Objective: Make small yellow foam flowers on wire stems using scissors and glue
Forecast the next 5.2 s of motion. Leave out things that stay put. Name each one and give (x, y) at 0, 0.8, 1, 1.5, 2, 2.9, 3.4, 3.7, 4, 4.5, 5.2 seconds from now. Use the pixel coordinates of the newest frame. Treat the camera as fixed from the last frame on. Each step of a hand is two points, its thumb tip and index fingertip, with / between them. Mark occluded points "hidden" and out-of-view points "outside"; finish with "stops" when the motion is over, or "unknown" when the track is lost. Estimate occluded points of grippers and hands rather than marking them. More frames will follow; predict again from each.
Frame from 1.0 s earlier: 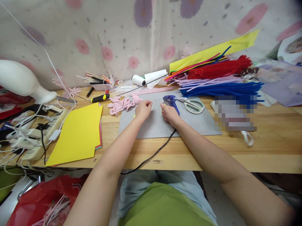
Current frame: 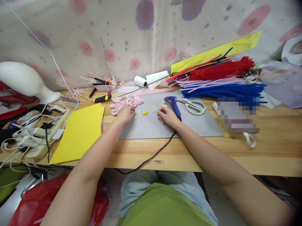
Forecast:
blue hot glue gun: (173, 103) (173, 103) (173, 103) (173, 103) (173, 103) (173, 101) (165, 106) (162, 110) stops
left hand: (133, 112)/(135, 112) (135, 115)/(137, 114) (135, 122)/(140, 116) (138, 109)/(139, 104) (138, 106)/(139, 106) (142, 111)/(144, 112) (142, 114)/(142, 112) (140, 113)/(140, 114) stops
right hand: (155, 111)/(158, 113) (155, 112)/(157, 116) (155, 112)/(157, 116) (156, 112)/(158, 116) (155, 113)/(157, 116) (169, 108)/(172, 107) (161, 113)/(163, 114) (156, 115)/(157, 114) stops

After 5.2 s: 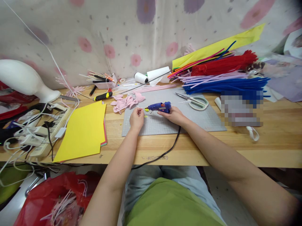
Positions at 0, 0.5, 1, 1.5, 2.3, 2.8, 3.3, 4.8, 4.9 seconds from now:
blue hot glue gun: (162, 107) (163, 107) (163, 106) (163, 106) (165, 106) (180, 97) stops
tiny yellow foam strip: (146, 117) (146, 117) (146, 117) (146, 117) (146, 117) (146, 117) (146, 117) (156, 111) (155, 111)
thin white wire stem: (143, 109) (143, 109) (142, 109) (143, 109) (143, 108) (136, 107) (137, 108) (150, 111) (150, 111)
left hand: (142, 110)/(143, 111) (142, 110)/(143, 111) (143, 110)/(143, 111) (143, 111)/(143, 111) (143, 107)/(142, 109) (136, 104)/(136, 107) (137, 107)/(137, 108) (150, 111)/(150, 112) (149, 111)/(149, 111)
right hand: (157, 113)/(157, 110) (158, 112)/(158, 111) (158, 112)/(159, 110) (158, 112)/(159, 112) (160, 113)/(161, 111) (174, 102)/(179, 102) (160, 115)/(161, 115) (156, 111)/(159, 109) (155, 110)/(158, 109)

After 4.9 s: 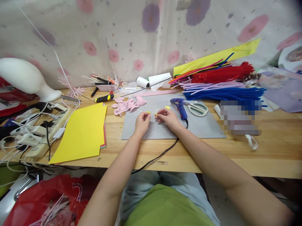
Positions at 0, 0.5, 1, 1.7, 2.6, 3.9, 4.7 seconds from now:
right hand: (156, 115)/(159, 114) (153, 115)/(156, 113) (154, 114)/(157, 113) (152, 115)/(156, 113) (152, 117)/(153, 116) (152, 118)/(152, 116) (153, 114)/(155, 117)

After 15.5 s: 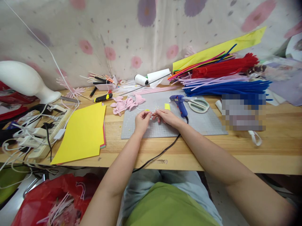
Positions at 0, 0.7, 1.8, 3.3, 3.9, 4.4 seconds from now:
left hand: (151, 113)/(151, 113) (152, 116)/(153, 115) (152, 117)/(153, 117) (157, 112)/(155, 112) stops
right hand: (154, 110)/(153, 116) (155, 108)/(157, 116) (157, 111)/(156, 109) (155, 109)/(159, 109) (155, 109)/(158, 110) (155, 109)/(155, 112)

